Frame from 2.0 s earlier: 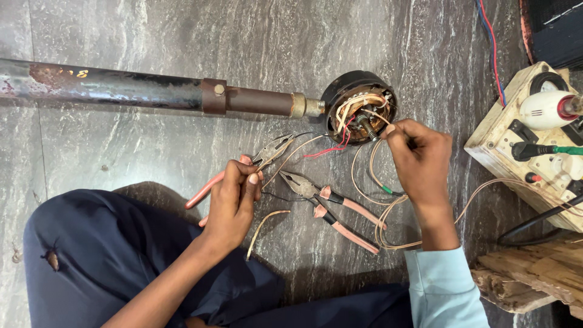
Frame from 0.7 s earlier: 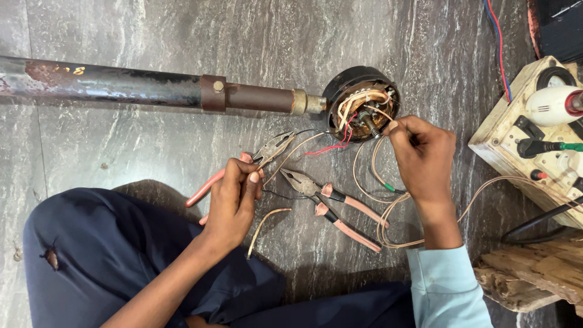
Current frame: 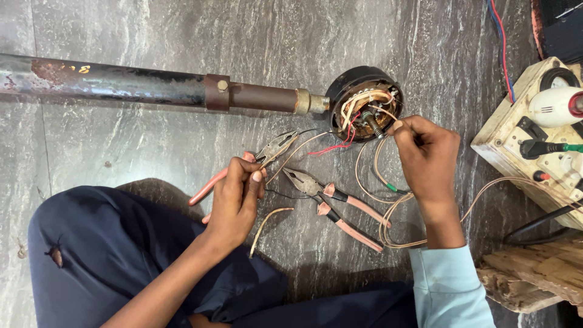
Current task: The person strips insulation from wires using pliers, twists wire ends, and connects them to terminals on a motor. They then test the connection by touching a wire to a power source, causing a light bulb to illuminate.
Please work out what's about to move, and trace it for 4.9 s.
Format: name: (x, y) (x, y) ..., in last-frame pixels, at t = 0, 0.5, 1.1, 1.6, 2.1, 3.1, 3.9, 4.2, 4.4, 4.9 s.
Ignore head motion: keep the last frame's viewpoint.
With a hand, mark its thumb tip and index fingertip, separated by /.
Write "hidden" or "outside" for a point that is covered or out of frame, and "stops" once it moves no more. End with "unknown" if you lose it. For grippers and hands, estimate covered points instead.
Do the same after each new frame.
beige test lead wire with green tape: (390, 187) (389, 188) (388, 187) (388, 186) (389, 187) (389, 187) (389, 187) (428, 156) stops
left hand: (258, 172)/(256, 172) (258, 173)/(255, 173) (258, 173)/(256, 173) (258, 172)/(255, 172) (258, 173)/(256, 173) (258, 173)/(256, 173) (247, 169)/(248, 169) (264, 179)/(262, 176) (266, 182)/(264, 179) (267, 184)/(265, 182)
right hand: (401, 125)/(393, 130) (405, 123)/(394, 128) (402, 126)/(391, 131) (406, 122)/(396, 127) (405, 124)/(395, 129) (403, 124)/(394, 128) (406, 121)/(396, 126) (353, 167)/(354, 170) (352, 165)/(354, 166) (358, 168)/(349, 171)

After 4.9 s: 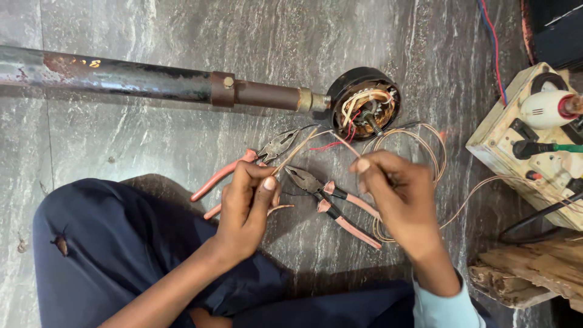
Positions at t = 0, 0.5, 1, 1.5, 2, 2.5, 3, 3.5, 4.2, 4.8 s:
beige test lead wire with green tape: (428, 153) (406, 200) (417, 195) (446, 127) (457, 49) stops
left hand: (273, 178)/(271, 177) (351, 185)/(347, 179) (374, 306)/(376, 266) (345, 281)/(338, 269) (342, 297)/(328, 291) (318, 142)/(318, 125) (307, 118)/(302, 117) (324, 107)/(318, 85) (352, 106)/(336, 102) (340, 99)/(335, 97)
right hand: (360, 163)/(351, 167) (365, 184)/(354, 202) outside outside (403, 149)/(401, 138) (394, 102)/(395, 109) (390, 118)/(387, 104) (397, 111)/(395, 96) (413, 100)/(418, 84) (391, 110)/(392, 82)

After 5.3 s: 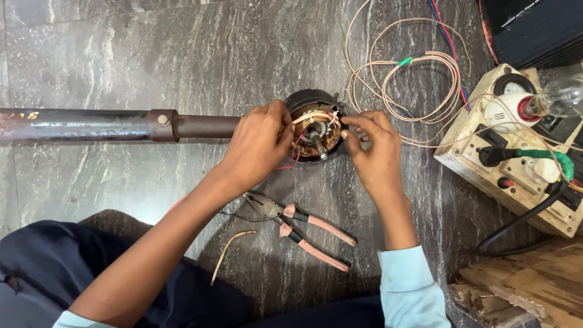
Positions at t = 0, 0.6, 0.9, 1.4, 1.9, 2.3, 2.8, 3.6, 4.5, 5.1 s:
left hand: (290, 127)/(282, 121) (292, 127)/(280, 129) (292, 128)/(280, 128) (295, 128)/(281, 131) (294, 130)/(278, 131) (293, 131)/(278, 132) (293, 131)/(278, 132) (291, 131)/(278, 132) (290, 131)/(278, 131) (300, 129)/(283, 134)
right hand: (345, 135)/(344, 120) (339, 132)/(344, 123) (339, 132)/(344, 124) (339, 135)/(343, 126) (339, 133)/(345, 128) (341, 135)/(342, 131) (345, 136)/(345, 134) (346, 136)/(346, 134) (345, 136)/(345, 133) (346, 134)/(345, 128)

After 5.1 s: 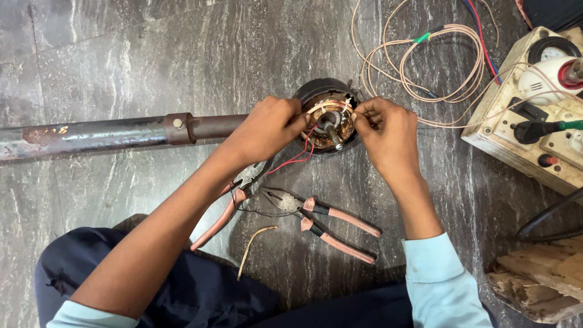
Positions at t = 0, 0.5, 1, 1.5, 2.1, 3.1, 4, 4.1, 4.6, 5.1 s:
right hand: (359, 117)/(358, 110) (360, 117)/(358, 112) (359, 120)/(360, 114) (355, 127)/(360, 124) (359, 119)/(359, 116) (361, 113)/(364, 113) stops

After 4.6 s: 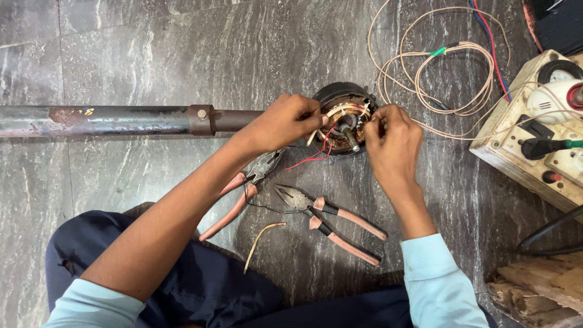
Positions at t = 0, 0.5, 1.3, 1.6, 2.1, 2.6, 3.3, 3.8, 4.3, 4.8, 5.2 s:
thin black motor lead wire: hidden hidden (303, 145) (304, 148) (303, 147) (303, 146) (299, 145) (299, 145) (300, 144) (298, 136) (298, 133)
left hand: (327, 119)/(308, 127) (324, 121)/(310, 125) (294, 150)/(290, 149) (297, 152)/(291, 153) (302, 155)/(293, 160) (305, 147)/(306, 157) (294, 150)/(288, 168) (294, 150)/(287, 170) (294, 151)/(287, 169) (291, 136)/(280, 143) (287, 130)/(290, 142)
right hand: (377, 122)/(377, 121) (379, 125)/(377, 121) (356, 117)/(359, 101) (317, 141)/(309, 125) (314, 138)/(310, 127) (311, 137)/(309, 129) (311, 131)/(311, 127) (316, 131)/(312, 126) (316, 130)/(312, 125) (316, 133)/(315, 124) (326, 139)/(315, 120)

